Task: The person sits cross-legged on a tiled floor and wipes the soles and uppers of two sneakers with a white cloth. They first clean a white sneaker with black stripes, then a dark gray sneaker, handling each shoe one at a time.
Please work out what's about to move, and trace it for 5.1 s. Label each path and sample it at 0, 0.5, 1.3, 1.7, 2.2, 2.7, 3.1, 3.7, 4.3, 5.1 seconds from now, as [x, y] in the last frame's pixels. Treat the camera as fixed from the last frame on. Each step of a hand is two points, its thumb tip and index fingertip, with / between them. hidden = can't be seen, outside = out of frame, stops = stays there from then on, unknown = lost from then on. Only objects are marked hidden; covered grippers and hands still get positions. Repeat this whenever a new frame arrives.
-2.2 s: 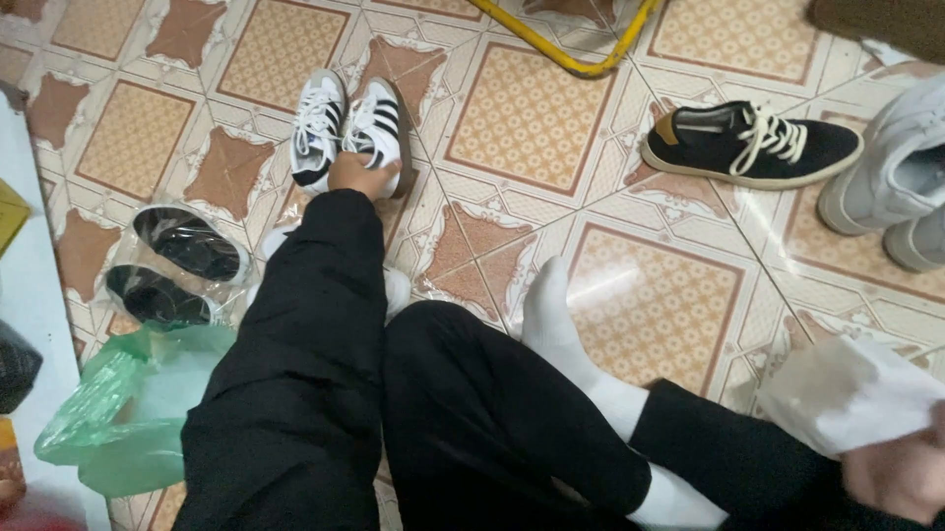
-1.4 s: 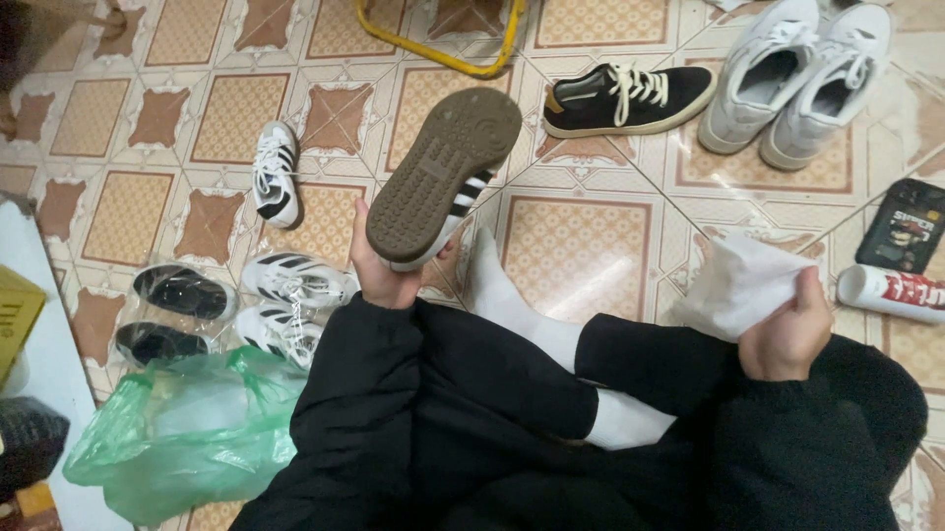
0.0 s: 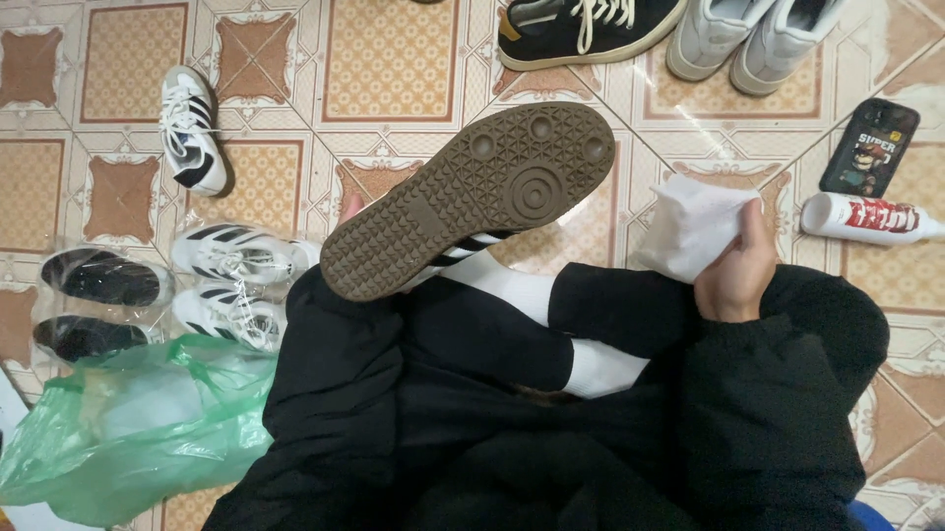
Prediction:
white sneaker with black stripes and gum sole: [470, 202] [540, 231] [583, 272] [582, 256] [591, 255] [587, 245] [577, 239] [582, 222] [566, 221] [557, 214]
white cloth: [694, 226] [650, 258] [682, 223] [722, 204] [683, 203] [669, 226] [651, 217] [648, 252] [636, 245] [616, 267]
left hand: [405, 221]/[447, 214] [456, 239]/[505, 239] [523, 276]/[587, 286] [529, 274]/[561, 254] [567, 292]/[558, 245] [571, 287]/[551, 247] [563, 284]/[542, 243] [572, 288]/[530, 236] [527, 261]/[543, 223] [559, 269]/[518, 226]
right hand: [756, 202]/[727, 184] [712, 225]/[661, 192] [724, 241]/[686, 216] [694, 248]/[694, 204] [693, 236]/[669, 212] [696, 229]/[669, 200] [659, 253]/[630, 238] [682, 228]/[627, 208] [660, 266]/[631, 237] [644, 245]/[586, 244]

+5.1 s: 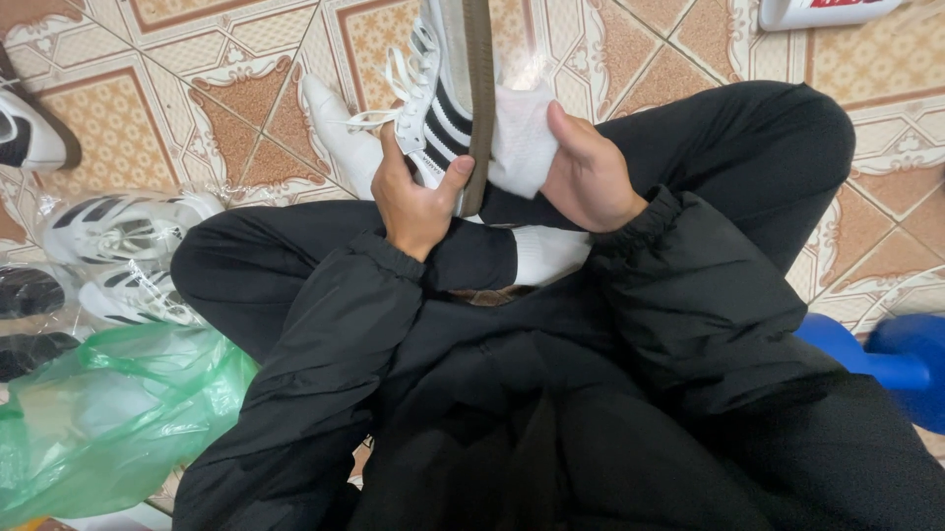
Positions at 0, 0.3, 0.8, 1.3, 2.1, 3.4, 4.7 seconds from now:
white sneaker with black stripes and gum sole: [450, 86] [458, 98] [472, 102] [455, 99] [516, 143] [498, 119] [528, 135]
white cloth: [521, 140] [512, 131] [537, 137] [697, 41] [703, 32] [561, 65] [616, 56]
left hand: [467, 157]/[410, 114] [460, 151]/[428, 112] [431, 141]/[453, 105] [395, 148]/[449, 128] [426, 182]/[478, 172] [475, 172]/[464, 119] [472, 195]/[489, 133]
right hand: [548, 102]/[479, 119] [516, 134]/[532, 133] [578, 83]/[512, 69] [779, 29]/outside [748, 79]/outside [586, 92]/[556, 49] [627, 93]/[619, 18]

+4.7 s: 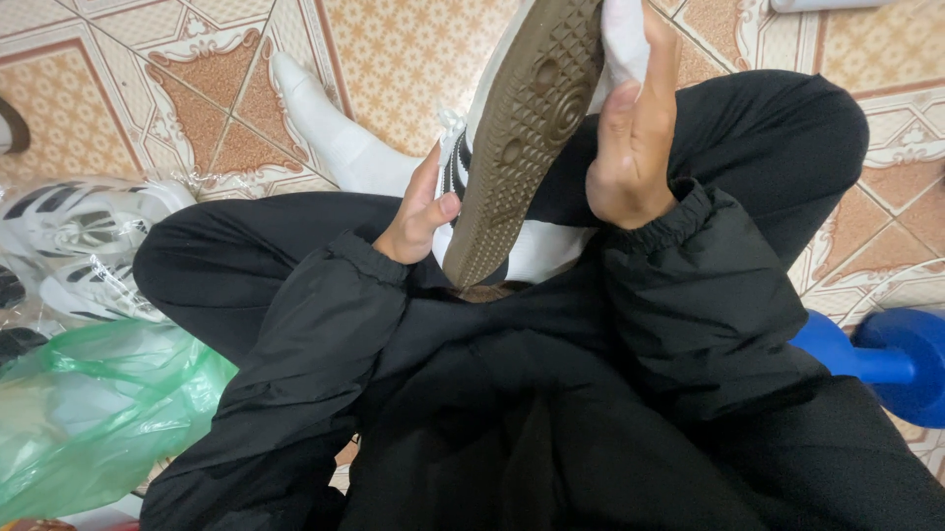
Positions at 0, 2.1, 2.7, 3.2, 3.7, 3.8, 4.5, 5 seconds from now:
white sneaker with black stripes and gum sole: [520, 125] [475, 98] [409, 93] [355, 84] [324, 134] [350, 138] [378, 137] [438, 127]
white cloth: [622, 44] hidden [440, 106] [445, 169] [449, 159] [441, 161] [667, 68] [549, 19]
left hand: [459, 192]/[477, 122] [480, 153]/[422, 120] [422, 118]/[372, 99] [340, 114]/[309, 113] [278, 156]/[341, 117] [301, 159]/[370, 125] [324, 169]/[358, 151] [373, 178]/[416, 156]

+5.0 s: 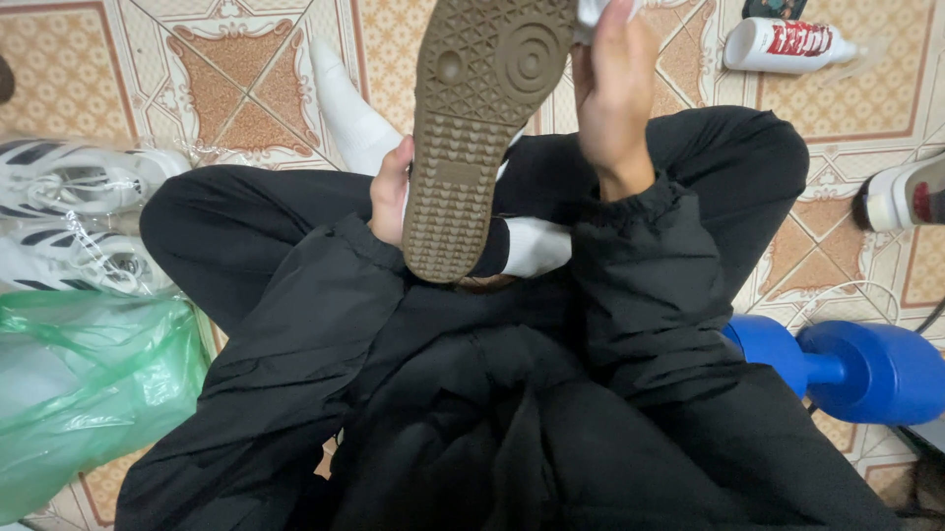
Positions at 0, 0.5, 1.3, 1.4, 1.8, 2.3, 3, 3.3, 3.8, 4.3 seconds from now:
white sneaker with black stripes and gum sole: [480, 103] [484, 119] [444, 99] [454, 103] [482, 111] [467, 114] [442, 92] [461, 115] [447, 100] [482, 114]
white cloth: [594, 15] [611, 46] [542, 80] [555, 76] [566, 69] [537, 71] [571, 97] [613, 88] [533, 75] [572, 68]
left hand: [413, 145]/[456, 128] [416, 156]/[459, 142] [393, 135]/[438, 112] [403, 139]/[444, 114] [457, 154]/[430, 92] [446, 152]/[423, 95] [459, 163]/[406, 113] [415, 150]/[395, 108] [402, 123]/[454, 107] [432, 134]/[469, 115]
right hand: [604, 28]/[609, 4] [617, 57]/[575, 74] [568, 120]/[542, 161] [576, 112]/[556, 156] [567, 104]/[535, 113] [530, 131]/[521, 73] [646, 93]/[604, 38] [620, 122]/[593, 87] [531, 125]/[508, 102] [576, 82]/[548, 86]

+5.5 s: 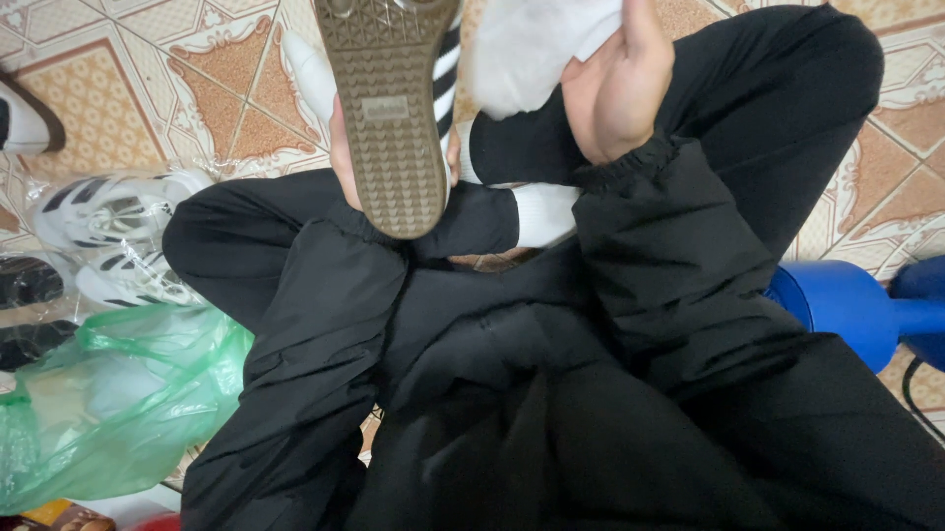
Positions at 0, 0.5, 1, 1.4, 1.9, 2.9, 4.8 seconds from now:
white sneaker with black stripes and gum sole: [396, 71] [482, 103] [481, 110] [439, 138] [336, 64] [345, 89] [426, 83]
white cloth: [534, 47] [498, 55] [459, 63] [426, 70] [357, 116] [416, 98] [584, 3]
left hand: [360, 99]/[424, 77] [413, 116]/[460, 108] [422, 115]/[473, 135] [415, 94]/[426, 55] [305, 70]/[378, 53] [274, 79]/[329, 42] [365, 95]/[431, 98]

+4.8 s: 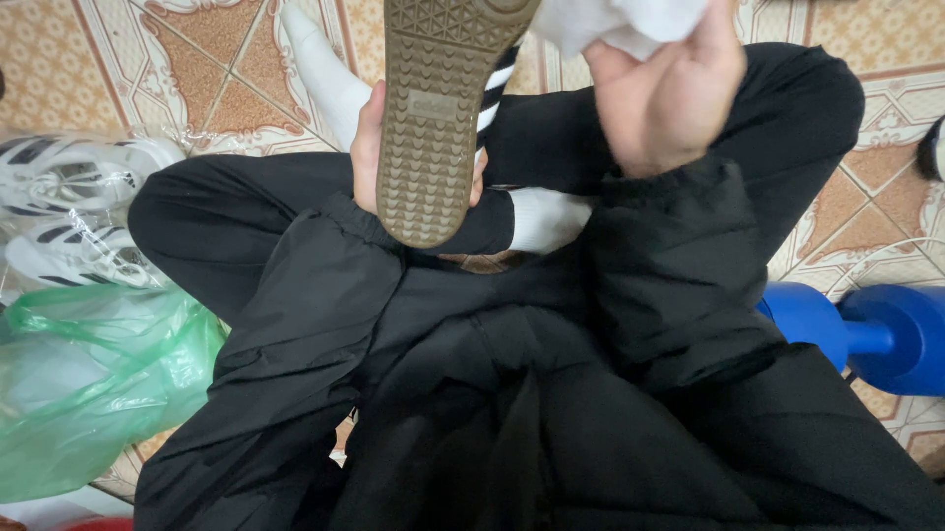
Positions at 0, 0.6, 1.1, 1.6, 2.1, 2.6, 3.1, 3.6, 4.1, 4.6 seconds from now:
white sneaker with black stripes and gum sole: [447, 81] [462, 92] [449, 96] [486, 94] [562, 99] [531, 100] [553, 103] [518, 108] [462, 79] [545, 96]
white cloth: [613, 24] [673, 46] [504, 56] [570, 75] [630, 120] [605, 93] [664, 61] [607, 76] [526, 111] outside
left hand: [382, 85]/[453, 97] [394, 97]/[462, 127] [406, 103]/[471, 98] [457, 137]/[463, 66] [512, 189]/[459, 143] [504, 190]/[461, 134] [513, 195]/[482, 126] [493, 194]/[461, 113] [469, 152]/[419, 79] [510, 177]/[471, 97]
right hand: outside outside [524, 130]/[496, 16] [601, 30]/[581, 53] [633, 55]/[585, 20] [580, 60]/[568, 45] [607, 52]/[600, 37] [546, 77]/[544, 64] [492, 103]/[493, 95] [584, 31]/[588, 27]

